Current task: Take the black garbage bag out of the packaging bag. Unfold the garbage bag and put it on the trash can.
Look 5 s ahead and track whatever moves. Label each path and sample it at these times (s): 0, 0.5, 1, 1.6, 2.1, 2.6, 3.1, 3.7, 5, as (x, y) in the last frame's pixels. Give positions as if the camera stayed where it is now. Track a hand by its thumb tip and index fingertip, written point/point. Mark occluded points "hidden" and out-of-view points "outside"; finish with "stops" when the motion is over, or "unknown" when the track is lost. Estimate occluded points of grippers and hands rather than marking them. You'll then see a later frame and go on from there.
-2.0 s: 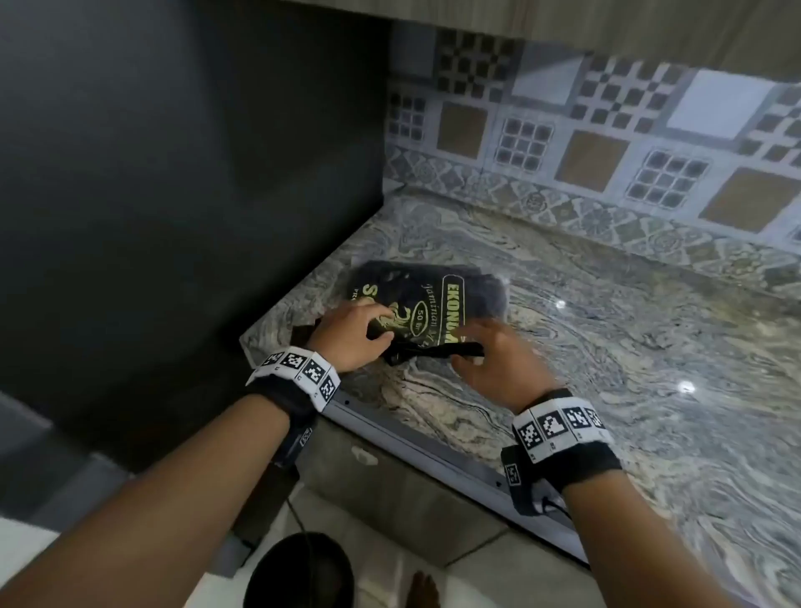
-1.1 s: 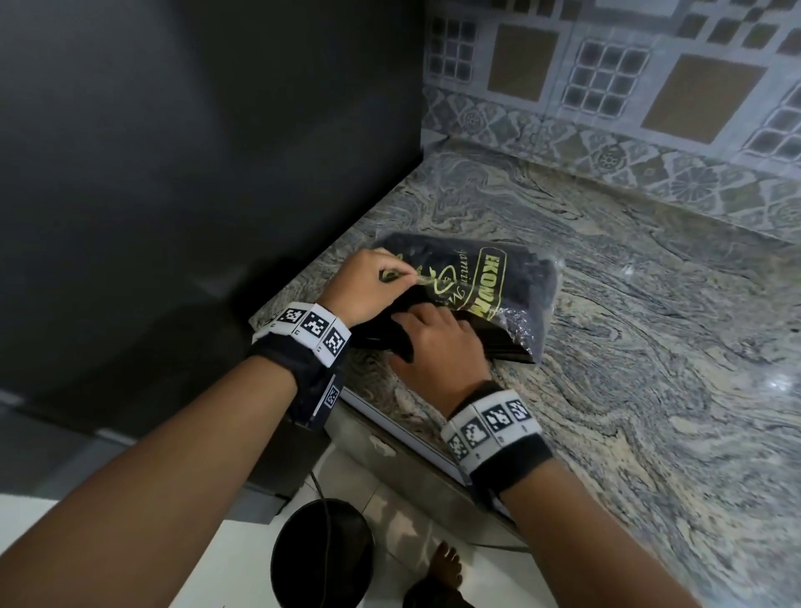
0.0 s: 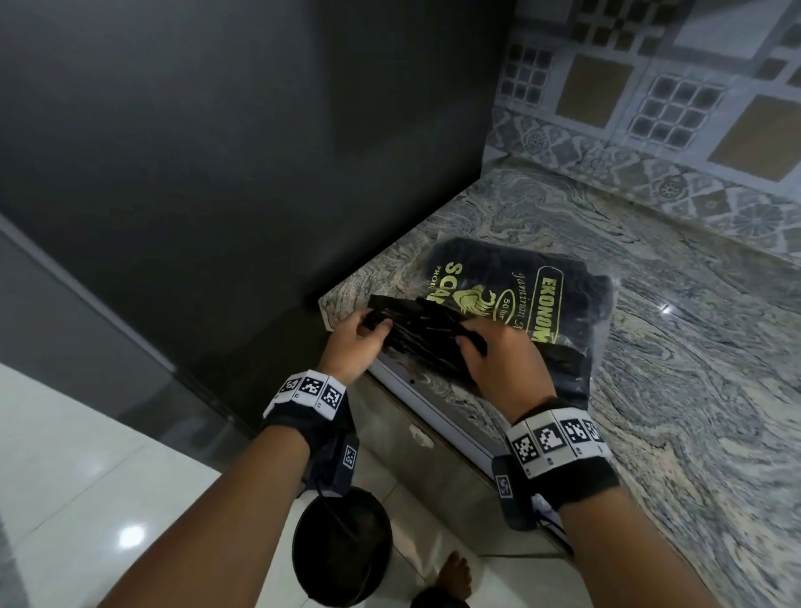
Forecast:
black garbage bag: (432, 336) (433, 360) (424, 367) (321, 442) (294, 569) (279, 561) (298, 602) (253, 550) (321, 539)
left hand: (390, 317)/(381, 309) (395, 336)/(383, 326) (376, 341)/(353, 311) (274, 386)/(211, 319) (198, 503)/(209, 490) outside/(154, 592) outside outside (290, 588)/(290, 586)
right hand: (461, 337)/(456, 325) (462, 368)/(456, 352) (448, 378)/(452, 359) (240, 350)/(252, 312) (244, 471)/(236, 477) (292, 454)/(282, 467) (302, 455)/(310, 468) (326, 464)/(325, 458) (359, 490)/(360, 495)

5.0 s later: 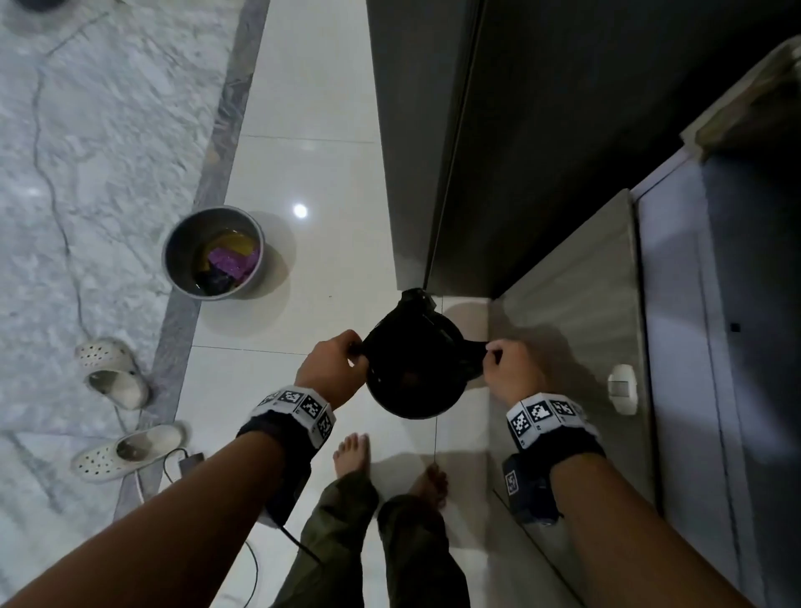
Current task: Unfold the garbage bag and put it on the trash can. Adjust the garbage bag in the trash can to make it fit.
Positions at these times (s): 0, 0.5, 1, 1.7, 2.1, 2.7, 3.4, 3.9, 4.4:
left hand: (363, 356)/(364, 355) (340, 355)/(349, 354) (363, 345)/(347, 344) (373, 366)/(365, 349) (372, 346)/(372, 313) (386, 324)/(377, 304) (392, 324)/(382, 307) (394, 322)/(382, 319) (387, 340)/(376, 338)
right hand: (486, 354)/(481, 357) (485, 351)/(503, 350) (470, 362)/(489, 352) (475, 365)/(461, 360) (448, 340)/(462, 330) (458, 321)/(460, 318) (449, 315)/(453, 327) (452, 313)/(452, 339) (455, 338)/(461, 365)

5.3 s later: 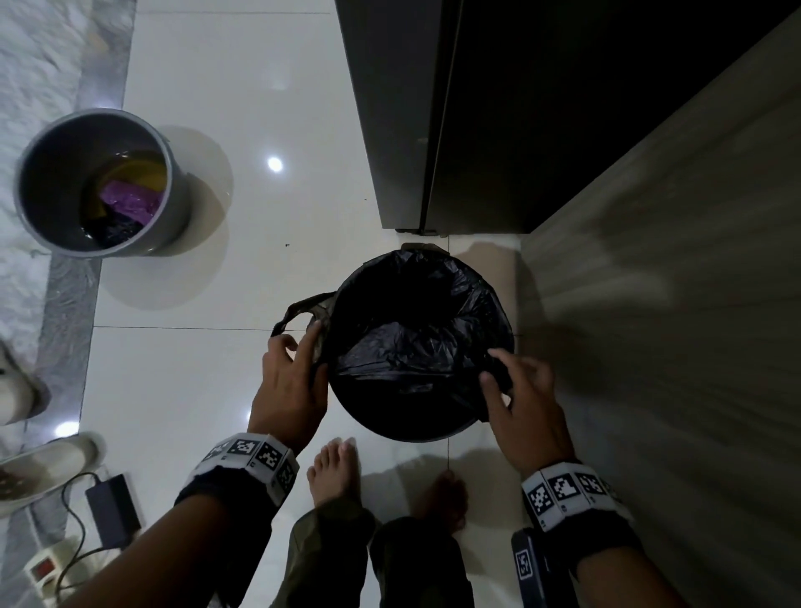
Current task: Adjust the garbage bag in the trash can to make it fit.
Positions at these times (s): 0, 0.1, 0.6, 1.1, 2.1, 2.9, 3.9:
black garbage bag: (417, 332) (420, 332) (417, 341) (415, 354) (414, 350) (407, 340) (425, 351)
left hand: (324, 364)/(319, 323) (322, 376)/(336, 332) (330, 385)/(341, 382) (335, 433)/(339, 434) (309, 383)/(315, 377) (410, 408)/(409, 385) (373, 341)/(360, 290)
right hand: (484, 376)/(488, 350) (464, 394)/(477, 366) (497, 420)/(491, 399) (495, 435)/(489, 428) (529, 395)/(525, 382) (411, 343)/(413, 338) (494, 330)/(497, 301)

